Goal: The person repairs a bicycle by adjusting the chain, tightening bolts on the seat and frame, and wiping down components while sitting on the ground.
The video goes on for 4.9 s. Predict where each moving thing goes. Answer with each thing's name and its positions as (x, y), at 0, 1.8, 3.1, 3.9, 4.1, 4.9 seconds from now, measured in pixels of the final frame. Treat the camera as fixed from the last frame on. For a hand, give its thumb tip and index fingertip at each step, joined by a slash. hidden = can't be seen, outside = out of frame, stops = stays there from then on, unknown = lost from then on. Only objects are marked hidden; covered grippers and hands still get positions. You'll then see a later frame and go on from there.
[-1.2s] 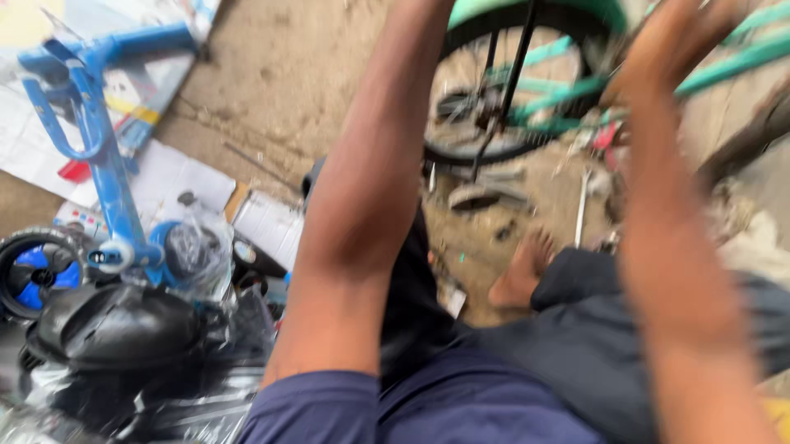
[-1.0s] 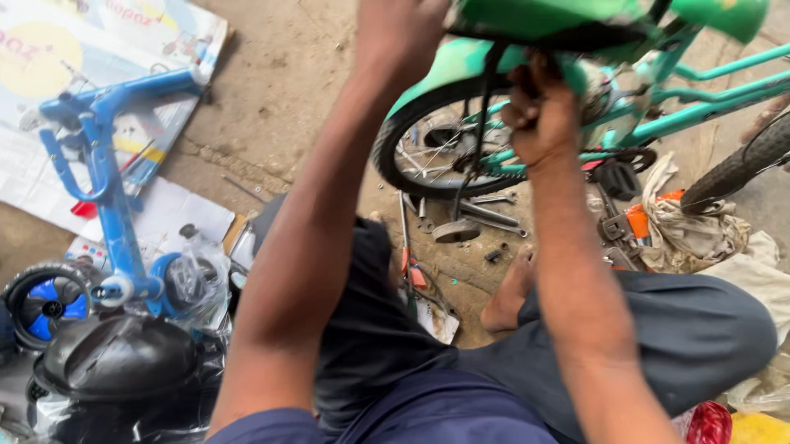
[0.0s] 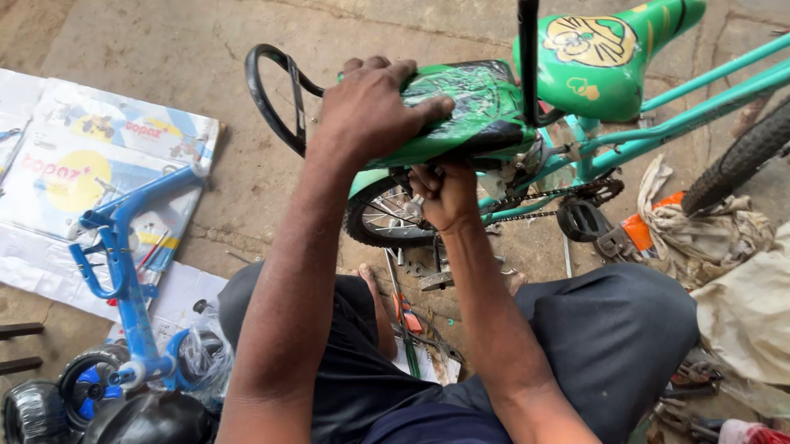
green children's bicycle: (555, 136) (561, 136) (566, 108) (560, 114) (548, 117) (551, 114)
left hand: (448, 108)/(404, 71) (331, 116)/(314, 104) (362, 45)/(365, 56) (360, 77)/(370, 86) (325, 60)/(334, 77) (348, 110)/(309, 104)
right hand: (433, 149)/(434, 159) outside (701, 19)/(671, 25) (723, 16)/(683, 26) (696, 25)/(671, 33) (639, 51)/(631, 65)

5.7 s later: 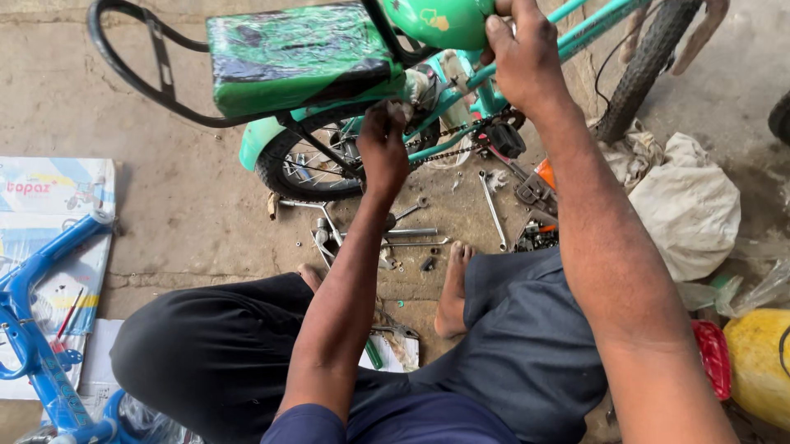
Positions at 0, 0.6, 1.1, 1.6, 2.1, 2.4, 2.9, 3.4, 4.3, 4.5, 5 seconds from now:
clear plastic wrap strip: (397, 111) (390, 111) (392, 101) (403, 99) (387, 168) hidden hidden hidden hidden hidden hidden
left hand: (393, 113)/(399, 112) (389, 141)/(388, 130) (405, 141)/(371, 151) (391, 97)/(391, 116) (382, 199)/(381, 207) (197, 242)/(189, 239) (315, 85)/(270, 29) (339, 46)/(290, 35) unknown
right hand: (490, 21)/(488, 17) (471, 28)/outside (464, 25)/outside (462, 37)/outside (449, 53)/outside (466, 44)/outside (472, 118)/(486, 117) (459, 132)/(464, 134) (445, 167)/(465, 152) (438, 127)/(452, 113) (446, 144)/(453, 146)

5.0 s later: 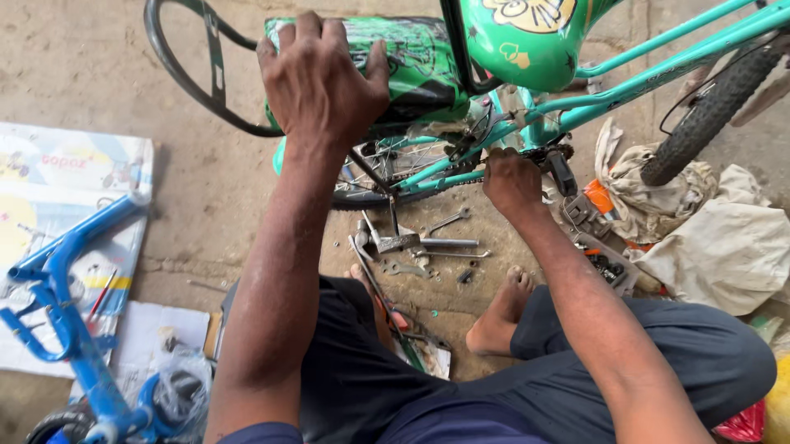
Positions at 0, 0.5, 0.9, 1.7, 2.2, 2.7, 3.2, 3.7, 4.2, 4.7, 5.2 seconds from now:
green children's bicycle: (500, 105) (515, 103) (513, 102) (515, 104) (510, 94) (508, 102) (505, 111) (514, 116) stops
crumpled plastic wrap piece: hidden hidden hidden hidden hidden hidden hidden (497, 177) (503, 183) (504, 180) (520, 165)
left hand: (378, 47)/(335, 38) (369, 38)/(322, 26) (375, 36)/(329, 31) (351, 34)/(317, 34) (348, 26)/(339, 10) (335, 29)/(331, 14) (337, 28)/(332, 15) (339, 31)/(335, 16) stops
right hand: (491, 163)/(497, 165) (493, 246)/(501, 244) (491, 154)/(511, 138) (513, 155)/(509, 159) (484, 144)/(492, 136) (494, 164)/(493, 156) (463, 256)/(464, 246) (466, 192)/(471, 193) (439, 284)/(445, 283) (495, 181)/(496, 169) (494, 159)/(512, 146)

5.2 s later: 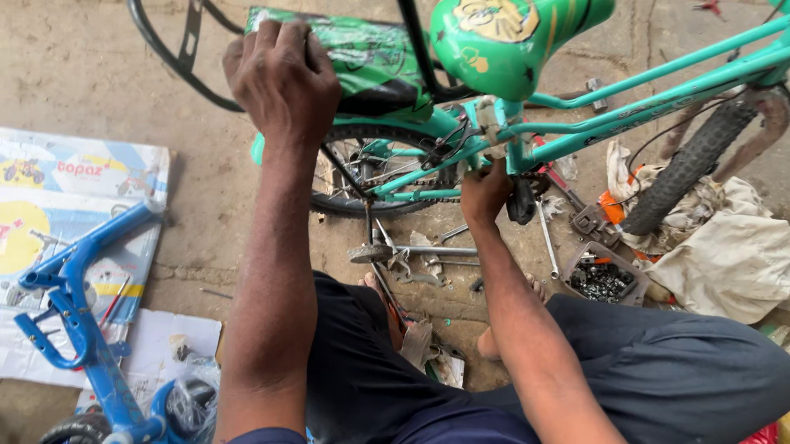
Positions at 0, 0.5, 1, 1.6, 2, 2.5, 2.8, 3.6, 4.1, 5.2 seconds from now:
green children's bicycle: (488, 117) (485, 118) (494, 107) (490, 107) (479, 102) (487, 101) (477, 108) (486, 111) (480, 105) (469, 108)
crumpled plastic wrap piece: (481, 164) (441, 192) (406, 283) stops
brownish packing tape wrap: (488, 118) (488, 118) (488, 118) (490, 118) (472, 148) (466, 158) (476, 129) (476, 158) (492, 141) (463, 154)
left hand: (305, 40)/(303, 30) (307, 35)/(304, 31) (314, 39)/(311, 34) (309, 29)/(303, 27) (391, 52)/(386, 36) (394, 50)/(391, 40) (393, 53)/(388, 40) (398, 57)/(392, 46) (395, 55)/(390, 41) (389, 53)/(382, 36)
right hand: (471, 163)/(487, 150) (449, 212)/(448, 224) (485, 159)/(496, 143) (487, 144)/(485, 157) (458, 189)/(462, 198) (445, 202)/(460, 193) (482, 126)/(484, 146) (453, 207)/(463, 201) (499, 145)/(494, 150) (464, 180)/(470, 191)

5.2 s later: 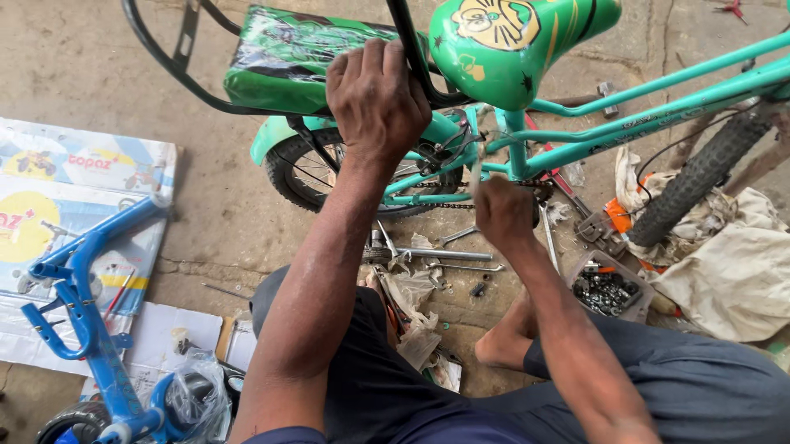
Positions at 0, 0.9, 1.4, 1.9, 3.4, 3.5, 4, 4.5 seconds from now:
green children's bicycle: (488, 121) (490, 121) (511, 123) (506, 129) (505, 131) (512, 120) (509, 125) (498, 126)
brownish packing tape wrap: (479, 166) (492, 152) (490, 230) (527, 365) hidden hidden hidden hidden
left hand: (407, 63)/(400, 46) (408, 62)/(403, 49) (414, 61)/(409, 50) (418, 58)/(412, 50) (444, 51)/(414, 31) (447, 53)/(416, 33) (444, 54)/(413, 31) (447, 52)/(425, 34)
right hand: (479, 190)/(485, 201) (495, 155)/(487, 170) (492, 239)/(487, 256) (549, 371)/(532, 359) (462, 218)/(475, 230) (488, 210)/(493, 220) (492, 153)/(486, 165) (419, 268)/(417, 260)

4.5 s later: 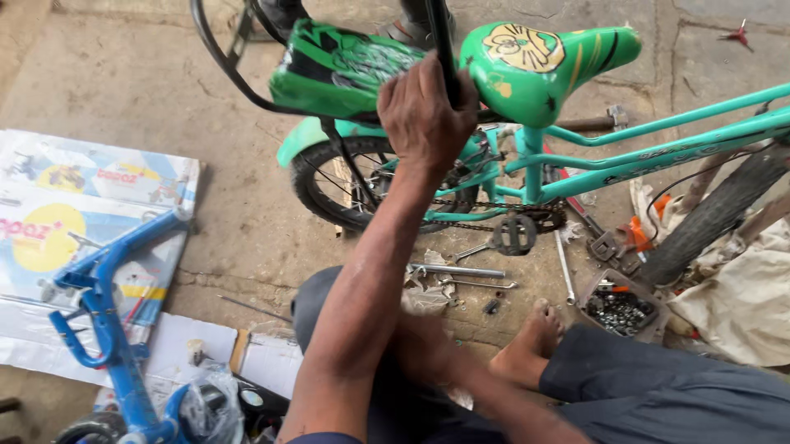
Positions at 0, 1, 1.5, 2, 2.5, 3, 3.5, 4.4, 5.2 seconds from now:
green children's bicycle: (506, 142) (488, 137) (514, 166) (524, 159) (527, 147) (521, 157) (509, 143) stops
left hand: (459, 72)/(439, 55) (410, 195)/(393, 182) (451, 204)/(427, 189) (451, 191)/(438, 195) (467, 193)/(456, 189) (458, 197)/(450, 192) (456, 189)/(443, 192) (452, 197)/(439, 195) (456, 200)/(443, 195)
right hand: (427, 276)/(425, 269) (474, 276)/(478, 278) (523, 256)/(525, 255) (480, 278)/(485, 268) (480, 287)/(482, 285) (469, 209)/(472, 202) (456, 170)/(481, 150) (462, 185)/(479, 159) (446, 176)/(456, 161)

